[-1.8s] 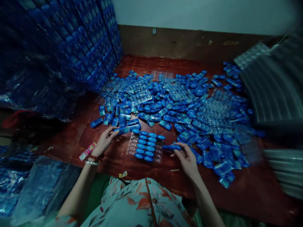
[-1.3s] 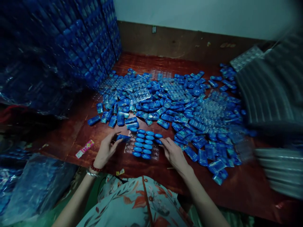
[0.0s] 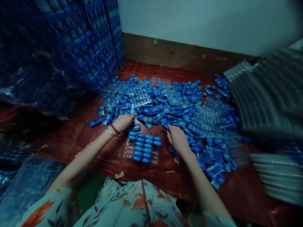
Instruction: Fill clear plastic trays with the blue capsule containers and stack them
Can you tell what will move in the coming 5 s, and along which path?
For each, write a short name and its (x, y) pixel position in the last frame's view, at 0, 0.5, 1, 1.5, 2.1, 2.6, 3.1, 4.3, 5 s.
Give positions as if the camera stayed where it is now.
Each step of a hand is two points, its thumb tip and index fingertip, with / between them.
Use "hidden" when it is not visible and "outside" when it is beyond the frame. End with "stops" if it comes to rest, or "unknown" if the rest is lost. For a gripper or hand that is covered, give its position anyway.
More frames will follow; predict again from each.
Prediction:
blue capsule container: (132, 119) (127, 144) (131, 143) (136, 128) stops
blue capsule container: (166, 127) (158, 148) (156, 148) (160, 136) stops
blue capsule container: (135, 128) (135, 128) (135, 128) (137, 128) (116, 142) (130, 149) (131, 144) (135, 132) (135, 132)
blue capsule container: hidden hidden (173, 148) (173, 148) (166, 157) (157, 154) (159, 140) stops
blue capsule container: hidden hidden hidden hidden hidden hidden (121, 123) (116, 152) (129, 148)
left hand: (134, 120)/(133, 120) (120, 148)/(123, 143) (128, 147)/(135, 145) (137, 127)/(139, 122) (115, 142)/(115, 137) (128, 152)/(133, 150) (127, 142)/(131, 137) (117, 153)/(119, 147) (125, 154)/(133, 148)
right hand: (168, 132)/(167, 127) (164, 152)/(159, 146) (158, 151)/(152, 149) (179, 154)/(171, 144) (170, 157)/(168, 152) (162, 157)/(155, 153) (168, 153)/(163, 144) (165, 161)/(163, 160) (165, 165)/(155, 158)

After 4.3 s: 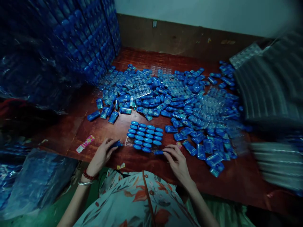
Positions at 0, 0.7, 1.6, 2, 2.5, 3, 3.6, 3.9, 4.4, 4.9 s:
clear plastic tray: (144, 137) (144, 137) (146, 128) stops
blue capsule container: (116, 144) (129, 141) (133, 129) stops
blue capsule container: (159, 152) (155, 147) (158, 135) stops
blue capsule container: (114, 117) (114, 117) (114, 117) (116, 116) (126, 132) (125, 133) (124, 138) (123, 137) (130, 132) (133, 134)
blue capsule container: hidden hidden (170, 129) (169, 130) (158, 142) (158, 141) (155, 142) (156, 142) stops
left hand: (117, 145)/(119, 140) (125, 146)/(133, 140) (128, 128)/(131, 124) (117, 119)/(115, 113) (124, 133)/(123, 130) (123, 133)/(121, 128) (119, 137)/(119, 136) (123, 140)/(121, 135) (122, 139)/(127, 134) (131, 141)/(139, 138)
right hand: (166, 152)/(163, 151) (165, 156)/(155, 149) (168, 138)/(163, 132) (169, 135)/(165, 128) (165, 147)/(160, 142) (164, 144)/(157, 140) (163, 145)/(154, 139) (163, 146)/(152, 140) (163, 147)/(152, 140) (162, 143)/(156, 135)

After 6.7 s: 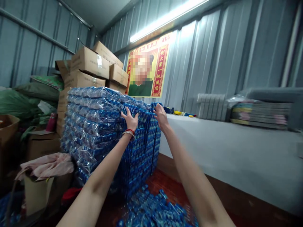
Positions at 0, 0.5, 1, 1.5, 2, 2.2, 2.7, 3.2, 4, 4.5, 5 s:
left hand: (138, 115)/(125, 108) (138, 117)/(138, 109) (158, 182)/(160, 170) outside outside outside outside outside outside outside outside

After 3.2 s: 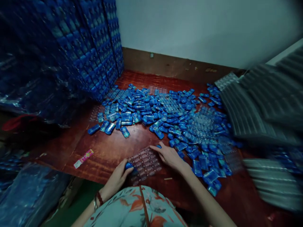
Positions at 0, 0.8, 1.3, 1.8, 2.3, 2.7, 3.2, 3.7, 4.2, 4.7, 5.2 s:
clear plastic tray: (144, 165) (142, 160) (142, 160) (144, 162) (142, 159) (137, 157) (137, 157) (142, 157) (141, 156) stops
blue capsule container: (130, 167) (139, 143) (138, 145) (142, 148) (144, 146) (140, 143) stops
blue capsule container: (159, 146) (155, 147) (150, 148) (150, 149) (149, 147) stops
blue capsule container: (125, 132) (125, 132) (125, 132) (125, 132) (125, 132) (125, 131) (117, 142) (138, 148) (139, 147) (137, 145) (138, 145)
blue capsule container: hidden hidden hidden hidden hidden (158, 132) (150, 158) (148, 151) (145, 147) (145, 146) (146, 145)
left hand: (132, 164)/(131, 162) (137, 142)/(138, 137) (136, 148)/(138, 142) (137, 151)/(142, 150) (140, 149)/(144, 143) (129, 130)/(125, 124) (121, 141)/(117, 137) (136, 150)/(140, 148) (139, 153)/(143, 150) (135, 148)/(142, 144) (129, 130)/(129, 127)
right hand: (159, 151)/(151, 145) (155, 148)/(154, 142) (153, 151)/(148, 146) (155, 154)/(146, 148) (150, 150)/(144, 143) (158, 136)/(158, 130) (154, 163)/(150, 156) (152, 154)/(148, 151) (145, 151)/(144, 149) (148, 148)/(145, 147) (154, 137)/(149, 133)

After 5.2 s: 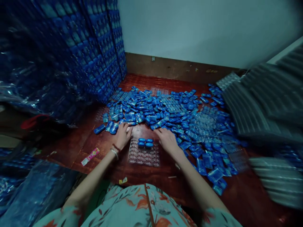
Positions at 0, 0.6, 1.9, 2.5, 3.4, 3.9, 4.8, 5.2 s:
blue capsule container: (130, 124) (125, 146) (140, 148) (141, 146) (143, 144) stops
blue capsule container: (155, 127) (165, 147) (148, 147) (150, 145) stops
blue capsule container: hidden hidden hidden hidden (184, 150) (139, 159) (142, 147) (142, 148)
blue capsule container: hidden hidden hidden hidden (191, 165) (158, 159) (149, 149) (148, 148)
left hand: (133, 130)/(133, 127) (125, 146)/(126, 144) (132, 136)/(133, 135) (150, 147)/(151, 145) (183, 160)/(187, 154) (139, 163)/(141, 158) (140, 152)/(146, 149) (139, 150)/(144, 147)
right hand: (158, 136)/(152, 132) (165, 148)/(165, 142) (146, 154)/(140, 147) (168, 161)/(162, 155) (195, 175)/(195, 165) (163, 162)/(160, 157) (150, 151)/(147, 150) (151, 150)/(148, 150)

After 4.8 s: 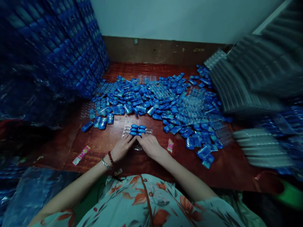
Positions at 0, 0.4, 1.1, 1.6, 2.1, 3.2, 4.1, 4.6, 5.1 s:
clear plastic tray: (137, 137) (137, 136) (131, 135) (135, 138) (135, 138) (137, 134) stops
blue capsule container: hidden hidden (97, 123) (95, 125) (99, 128) (131, 141) stops
blue capsule container: hidden hidden hidden (110, 125) (146, 139) (141, 142) (140, 141) stops
blue capsule container: (87, 126) (87, 126) (87, 126) (87, 126) (87, 126) (87, 126) (87, 126) (87, 126) (92, 144)
blue capsule container: hidden (110, 141) (110, 141) (110, 141) (110, 141) (110, 141) (110, 141) (110, 141) (109, 164)
left hand: (131, 143)/(137, 139) (130, 141)/(135, 137) (109, 128)/(109, 124) (96, 131)/(95, 127) (100, 129)/(96, 123) (131, 144)/(135, 141) (131, 145)/(138, 139) (91, 134)/(89, 129) (90, 149)/(93, 142)
right hand: (141, 140)/(138, 139) (141, 139)/(139, 140) (131, 126)/(127, 125) (108, 126)/(106, 121) (147, 139)/(147, 131) (150, 145)/(141, 142) (143, 143)/(137, 142) (131, 146)/(124, 141) (113, 160)/(109, 162)

